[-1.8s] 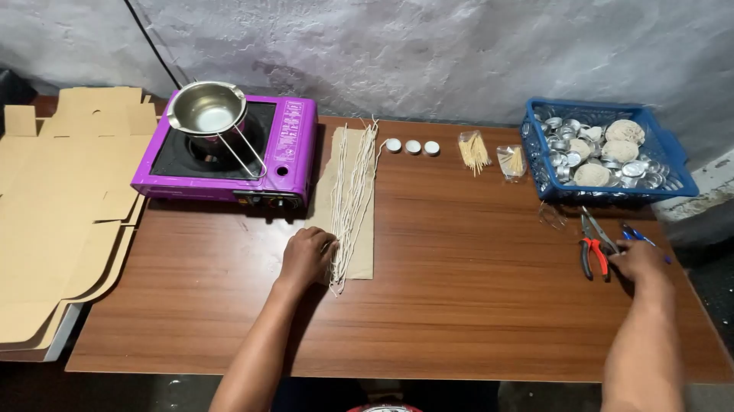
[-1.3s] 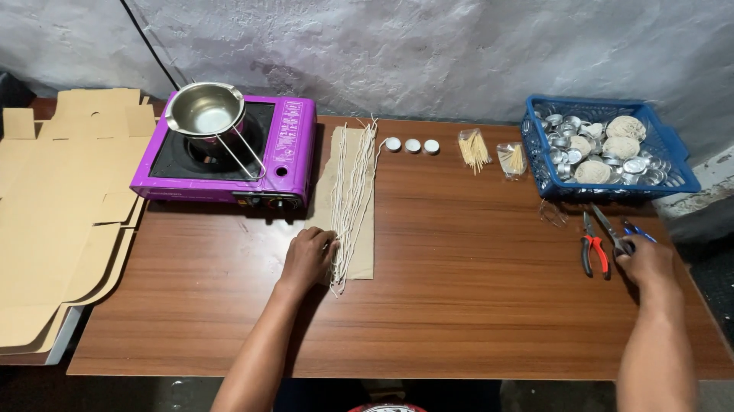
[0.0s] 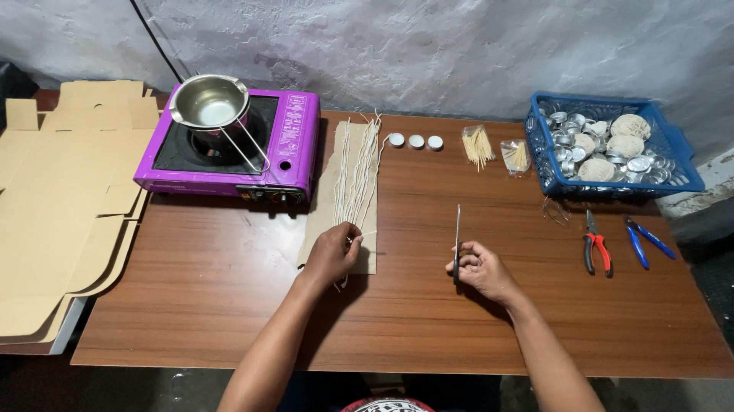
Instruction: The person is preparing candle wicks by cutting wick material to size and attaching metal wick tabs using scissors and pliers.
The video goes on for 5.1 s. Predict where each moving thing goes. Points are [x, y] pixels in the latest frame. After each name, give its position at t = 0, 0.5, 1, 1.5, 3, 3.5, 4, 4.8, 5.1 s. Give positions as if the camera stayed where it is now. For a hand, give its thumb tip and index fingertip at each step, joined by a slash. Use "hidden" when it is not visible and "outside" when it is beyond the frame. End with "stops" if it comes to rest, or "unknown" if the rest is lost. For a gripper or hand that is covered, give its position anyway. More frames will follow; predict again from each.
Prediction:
black-handled scissors: [456, 245] [424, 283] [417, 283] [405, 288] [411, 300] [538, 257] [571, 258] stops
long white wick strand: [354, 209] [357, 218] [358, 220] [356, 222] [352, 226] [352, 217] hidden hidden hidden
left hand: [359, 239]/[357, 236] [383, 262]/[379, 262] [397, 269]/[391, 272] [388, 276]/[379, 281] [365, 274]/[358, 285] [337, 246]/[347, 236] [348, 241]/[348, 229] stops
right hand: [452, 274]/[454, 248] [422, 303]/[415, 295] [406, 305]/[401, 298] [397, 313]/[395, 307] [405, 322]/[402, 316] [535, 287]/[537, 264] [572, 281]/[572, 266] [470, 171]/[481, 171] [480, 168]/[479, 172]

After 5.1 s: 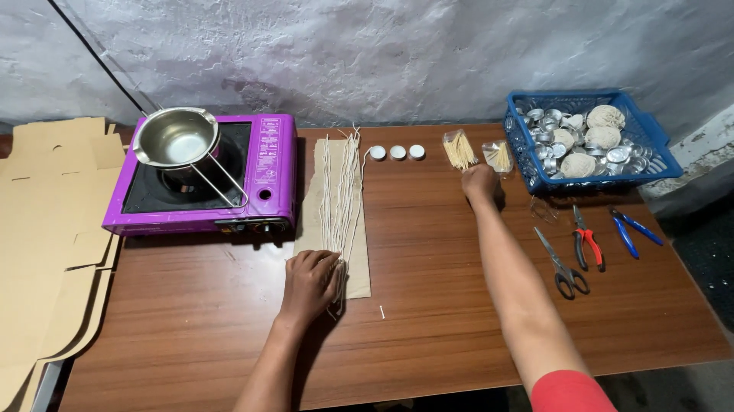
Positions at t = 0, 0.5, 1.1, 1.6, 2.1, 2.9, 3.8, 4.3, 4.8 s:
pair of toothpicks: hidden hidden [478, 171] [486, 178] [484, 178] [477, 175] [394, 286] [393, 303] [382, 282]
left hand: [338, 267]/[339, 257] [340, 267]/[339, 256] [339, 264]/[338, 253] [339, 263]/[338, 252] [339, 265]/[339, 253] [338, 265]/[339, 253] [386, 287]/[386, 276] [388, 307]/[393, 299] [374, 290]/[378, 285]
right hand: [464, 173]/[463, 176] [463, 167]/[472, 168] [483, 186]/[493, 176] [493, 187]/[490, 181] [495, 180]/[491, 178] [487, 182]/[484, 178] [401, 299]/[395, 287] [402, 307]/[395, 302] [534, 208]/[544, 206]

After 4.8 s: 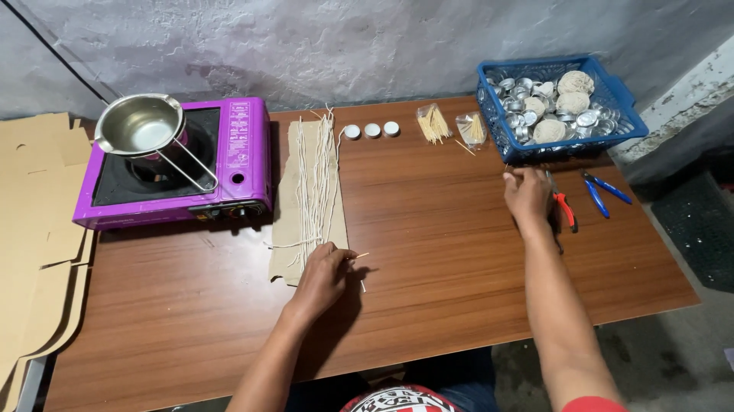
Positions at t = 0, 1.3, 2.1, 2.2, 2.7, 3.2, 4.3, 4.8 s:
tangle of thin wire: hidden [459, 223] [455, 231] [453, 233] [444, 246] [395, 287] [394, 301] [404, 302]
pair of toothpicks: [359, 256] [353, 244] [353, 245] [352, 245] [359, 247] [381, 262] [385, 274] [389, 285]
left hand: [352, 264]/[355, 259] [348, 253]/[351, 245] [348, 255]/[350, 247] [348, 254]/[350, 248] [354, 255]/[358, 248] [377, 268]/[380, 262] [379, 276]/[380, 277] [382, 286]/[383, 287]
right hand: [506, 176]/[516, 173] [458, 214]/[450, 200] [456, 234]/[452, 224] [453, 238]/[450, 229] [445, 238]/[444, 237] [389, 271]/[387, 263] [383, 285]/[384, 275] [389, 287]/[390, 290]

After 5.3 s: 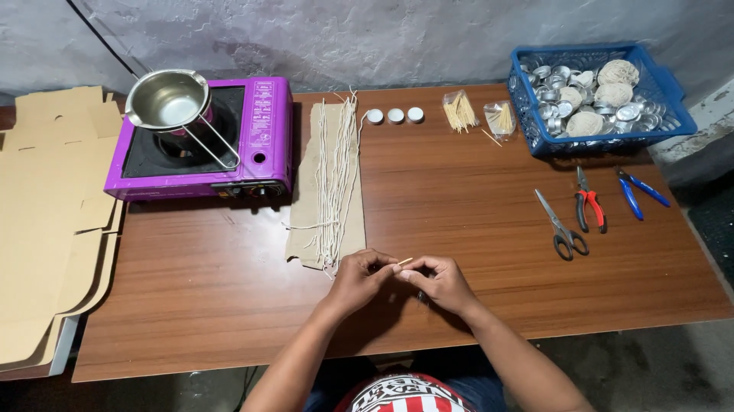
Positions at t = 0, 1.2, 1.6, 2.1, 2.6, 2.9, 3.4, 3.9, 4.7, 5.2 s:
tangle of thin wire: [421, 298] hidden hidden hidden hidden hidden hidden hidden [424, 282] [422, 283]
left hand: [397, 268]/[397, 263] [387, 260]/[389, 261] [398, 273]/[398, 273] [389, 281]/[389, 282] [396, 266]/[396, 264] [402, 270]/[401, 268] [400, 275]/[399, 276] [400, 270]/[401, 269] [409, 265]/[410, 263] [405, 262]/[403, 259]
right hand: [399, 274]/[398, 269] [397, 266]/[392, 264] [404, 275]/[399, 274] [401, 276]/[406, 277] [405, 270]/[401, 269] [407, 269]/[406, 272] [405, 273]/[403, 274] [408, 272]/[405, 273] [421, 266]/[419, 263] [415, 264]/[413, 264]

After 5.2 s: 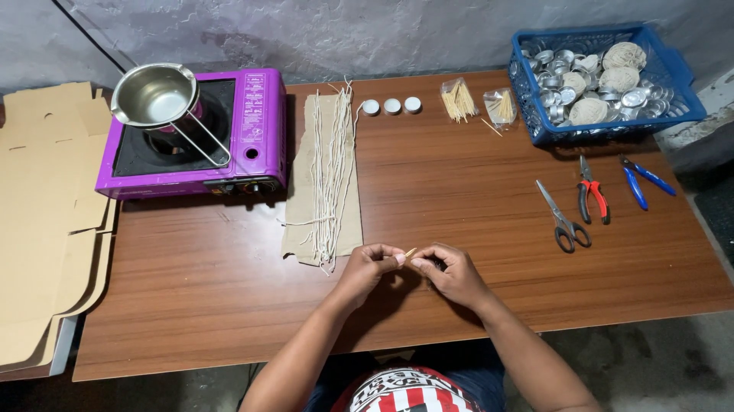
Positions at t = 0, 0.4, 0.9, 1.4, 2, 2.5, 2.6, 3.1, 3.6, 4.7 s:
black-handled scissors: [562, 220] [562, 220] [562, 220] [553, 228] [464, 274] [445, 262] [443, 262] [496, 269] [551, 220] [552, 220]
blue-handled cutters: [641, 180] [641, 180] [641, 180] [641, 180] [641, 180] [641, 180] [641, 180] [641, 180] [641, 180] [442, 263]
tangle of thin wire: [422, 279] [425, 280] [421, 253] [424, 244] [427, 226] [434, 229] [436, 229] [422, 213] [410, 227] [425, 224]
pair of toothpicks: [408, 254] [411, 258] [406, 251] [402, 243] [407, 229] [418, 232] [419, 233] [405, 226] [394, 226] [407, 225]
left hand: [405, 258]/[403, 255] [409, 265]/[409, 264] [402, 257]/[401, 256] [398, 249]/[395, 253] [402, 234]/[401, 234] [414, 235]/[412, 235] [418, 238]/[417, 237] [399, 231]/[398, 230] [391, 233]/[390, 231] [402, 228]/[402, 230]
right hand: [414, 261]/[413, 260] [414, 263]/[413, 262] [473, 232]/[471, 224] [560, 242]/[566, 222] [481, 299]/[462, 283] [452, 273]/[435, 268] [450, 273]/[434, 268] [498, 287]/[491, 269] [551, 245]/[559, 223] [454, 260]/[436, 256]

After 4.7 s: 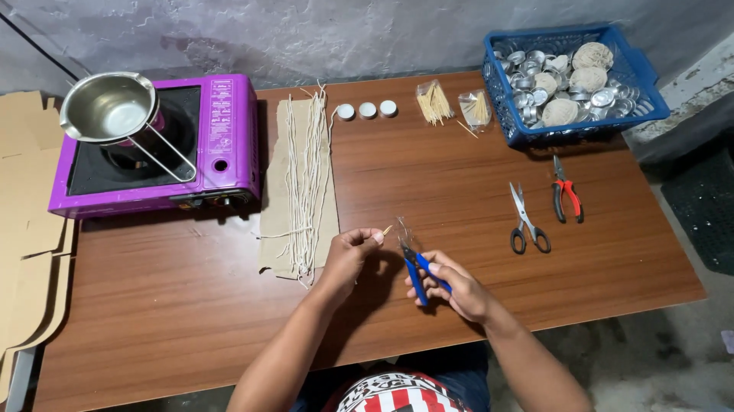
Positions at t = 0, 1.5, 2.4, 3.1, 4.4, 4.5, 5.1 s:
blue-handled cutters: [421, 271] [419, 274] [414, 271] [417, 273] [471, 230] [470, 230] [476, 240]
tangle of thin wire: [404, 230] [411, 234] [408, 232] [408, 235] [492, 197] stops
pair of toothpicks: [385, 231] [395, 236] [393, 235] [396, 240] [385, 251] [388, 253] [399, 262]
left hand: [380, 235]/[380, 236] [392, 240]/[392, 241] [390, 239]/[390, 240] [393, 244]/[392, 243] [380, 254]/[379, 251] [380, 255]/[380, 252] [387, 267]/[388, 264]
right hand: [432, 267]/[415, 262] [427, 269]/[410, 270] [425, 267]/[408, 267] [423, 266]/[409, 267] [465, 244]/[482, 220] [463, 247]/[481, 218] [405, 264]/[402, 257]

